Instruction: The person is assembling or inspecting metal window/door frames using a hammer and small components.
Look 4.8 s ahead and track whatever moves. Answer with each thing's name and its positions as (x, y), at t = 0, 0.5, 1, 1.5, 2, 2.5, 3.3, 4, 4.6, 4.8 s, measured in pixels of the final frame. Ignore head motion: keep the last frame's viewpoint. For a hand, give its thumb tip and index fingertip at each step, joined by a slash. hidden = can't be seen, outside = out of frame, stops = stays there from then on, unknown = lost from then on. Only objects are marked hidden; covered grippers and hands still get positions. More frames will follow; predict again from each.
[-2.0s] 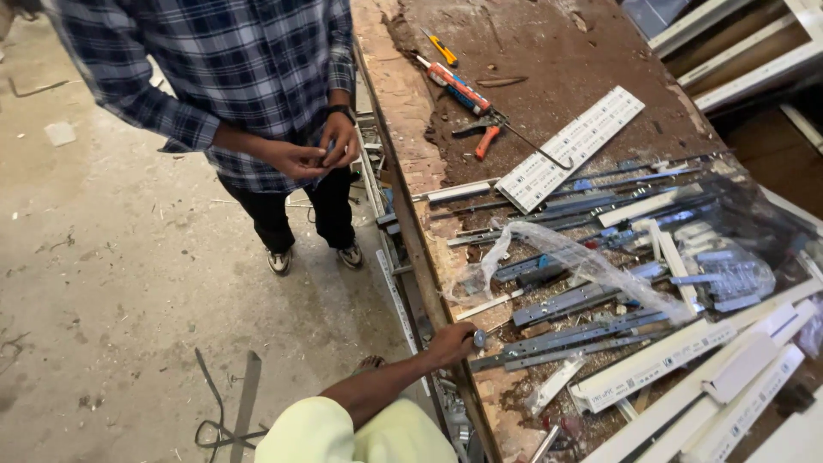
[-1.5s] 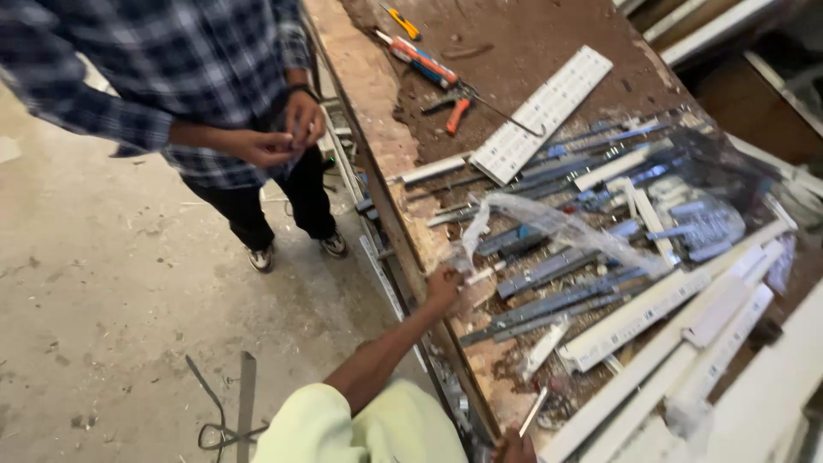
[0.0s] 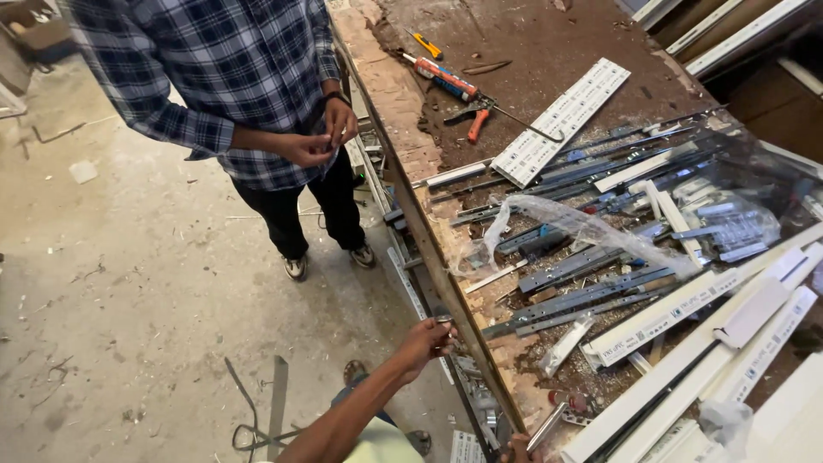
red-faced mallet with steel shaft: hidden hidden hidden (503, 223) (374, 323) (367, 406) (373, 380) (381, 342) (379, 374) (354, 375)
small round metal roller: (444, 322) (417, 321) (324, 328) (313, 355) (332, 380) (369, 441) (364, 411) (351, 351) (345, 387) (310, 393)
left hand: (445, 323)/(450, 329) (421, 323)/(422, 329) (336, 336)/(337, 332) (329, 369)/(325, 363) (341, 383)/(343, 379) (371, 442)/(369, 437) outside (344, 361)/(351, 357) (337, 402)/(343, 393) (309, 401)/(317, 397)

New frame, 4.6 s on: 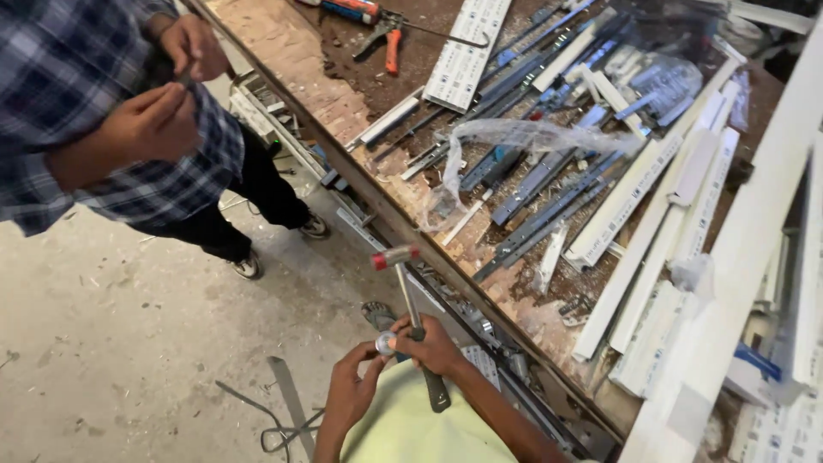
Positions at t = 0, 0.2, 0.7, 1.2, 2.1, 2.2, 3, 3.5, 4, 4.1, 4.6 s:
red-faced mallet with steel shaft: (414, 320) (391, 329) (415, 212) (397, 223) (349, 366) (334, 373) (78, 462) outside outside outside outside
small round metal roller: (386, 343) (352, 361) (307, 389) (308, 382) outside outside outside outside outside outside outside
left hand: (383, 359)/(385, 349) (354, 368)/(360, 362) (313, 396)/(314, 390) (313, 388)/(313, 383) outside/(246, 462) outside outside outside outside outside outside
right hand: (393, 342)/(397, 333) (376, 352)/(381, 349) (409, 210)/(401, 228) (392, 220)/(387, 240) (343, 382)/(359, 366) (330, 390)/(345, 372) unknown

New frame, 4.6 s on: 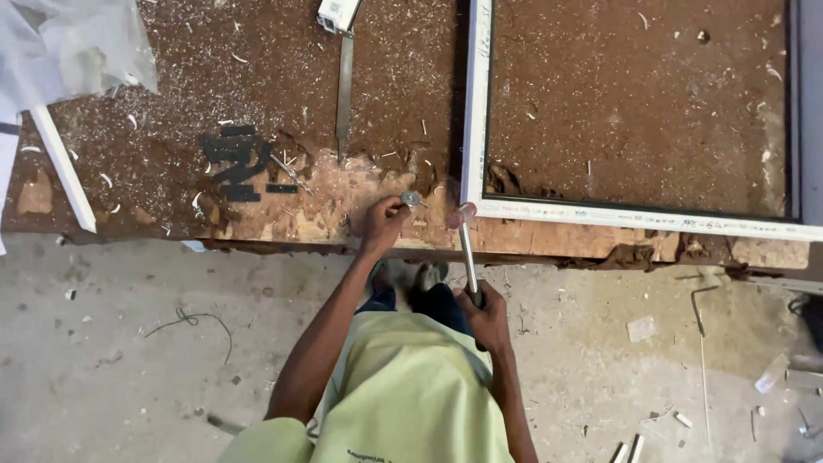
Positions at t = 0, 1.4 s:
red-faced mallet with steel shaft: (471, 273) (449, 198)
small round metal roller: (410, 199) (402, 173)
left hand: (409, 209)/(406, 207) (398, 179)/(394, 170)
right hand: (457, 293)/(466, 301) (449, 206)/(447, 215)

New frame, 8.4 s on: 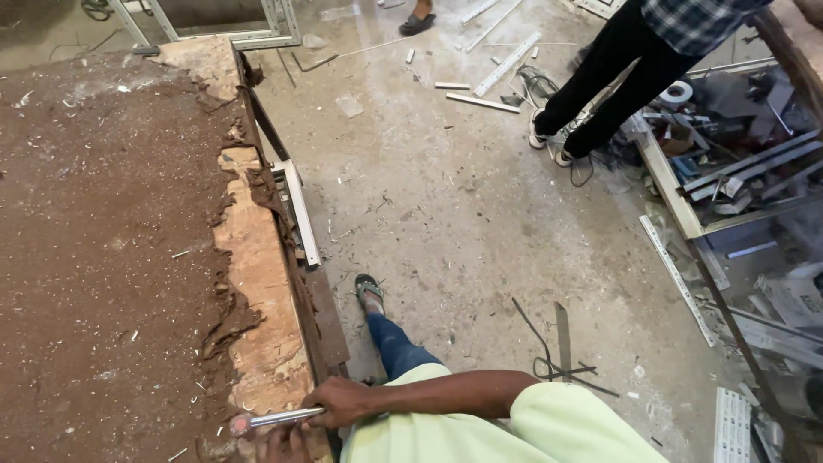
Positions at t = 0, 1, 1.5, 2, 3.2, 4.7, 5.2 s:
red-faced mallet with steel shaft: (298, 414) (309, 394) (306, 381) (300, 408) (307, 395) (437, 340) (622, 248)
small round metal roller: hidden (290, 433) hidden hidden (319, 405) hidden (489, 258)
right hand: (310, 428)/(302, 416) (322, 407)/(321, 401) (320, 402)/(318, 390) (318, 419)/(307, 410) (312, 411)/(312, 405) (452, 353)/(446, 348) (630, 256)/(627, 262)

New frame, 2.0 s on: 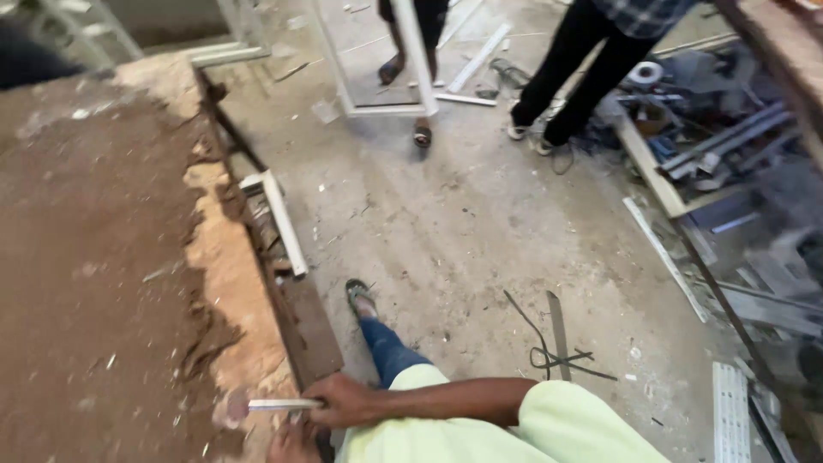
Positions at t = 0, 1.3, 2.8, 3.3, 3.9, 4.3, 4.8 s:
red-faced mallet with steel shaft: (296, 404) (303, 391) (431, 338) (609, 248) (736, 265) outside outside
small round metal roller: hidden (314, 403) hidden (482, 260) (784, 214) outside outside
left hand: (301, 438)/(300, 425) (310, 409)/(315, 401) unknown
right hand: (314, 415)/(303, 407) (308, 407)/(308, 401) (446, 350)/(440, 345) (616, 256)/(613, 262) (743, 264)/(728, 274) outside outside

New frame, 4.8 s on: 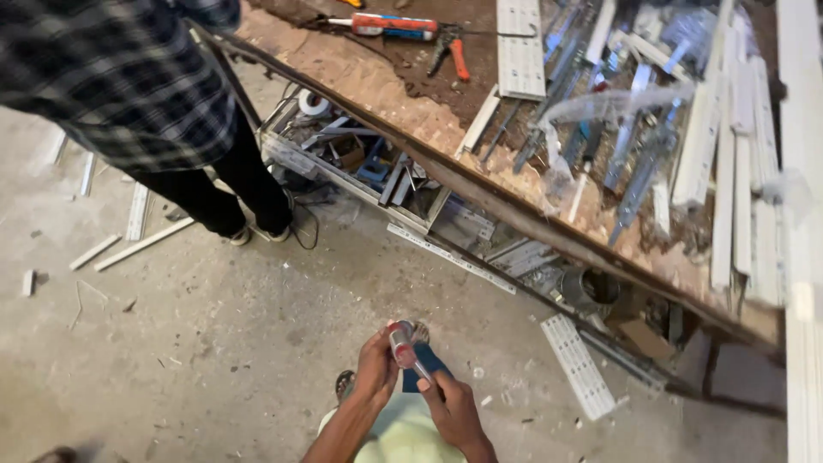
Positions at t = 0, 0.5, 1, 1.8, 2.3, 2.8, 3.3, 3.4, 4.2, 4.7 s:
red-faced mallet with steel shaft: (420, 369) (432, 238) (415, 139) (425, 158) (367, 265) (326, 373) (277, 446) (260, 447) (284, 369) (286, 322)
small round metal roller: (393, 362) (369, 290) (324, 259) (369, 267) (364, 341) (331, 412) outside outside (285, 417) (283, 358)
left hand: (391, 330)/(403, 327) (354, 286)/(361, 293) (313, 265)/(320, 267) (356, 270)/(356, 269) (355, 349)/(349, 345) (313, 422)/(298, 422) outside outside (261, 430)/(238, 423) (263, 369)/(238, 378)
right hand: (422, 381)/(432, 390) (427, 224)/(425, 243) (416, 141)/(423, 151) (410, 155)/(421, 175) (370, 270)/(380, 268) (334, 379)/(345, 359) (286, 452)/(289, 429) (272, 456)/(276, 433) (292, 381)/(308, 365) (296, 328)/(312, 318)

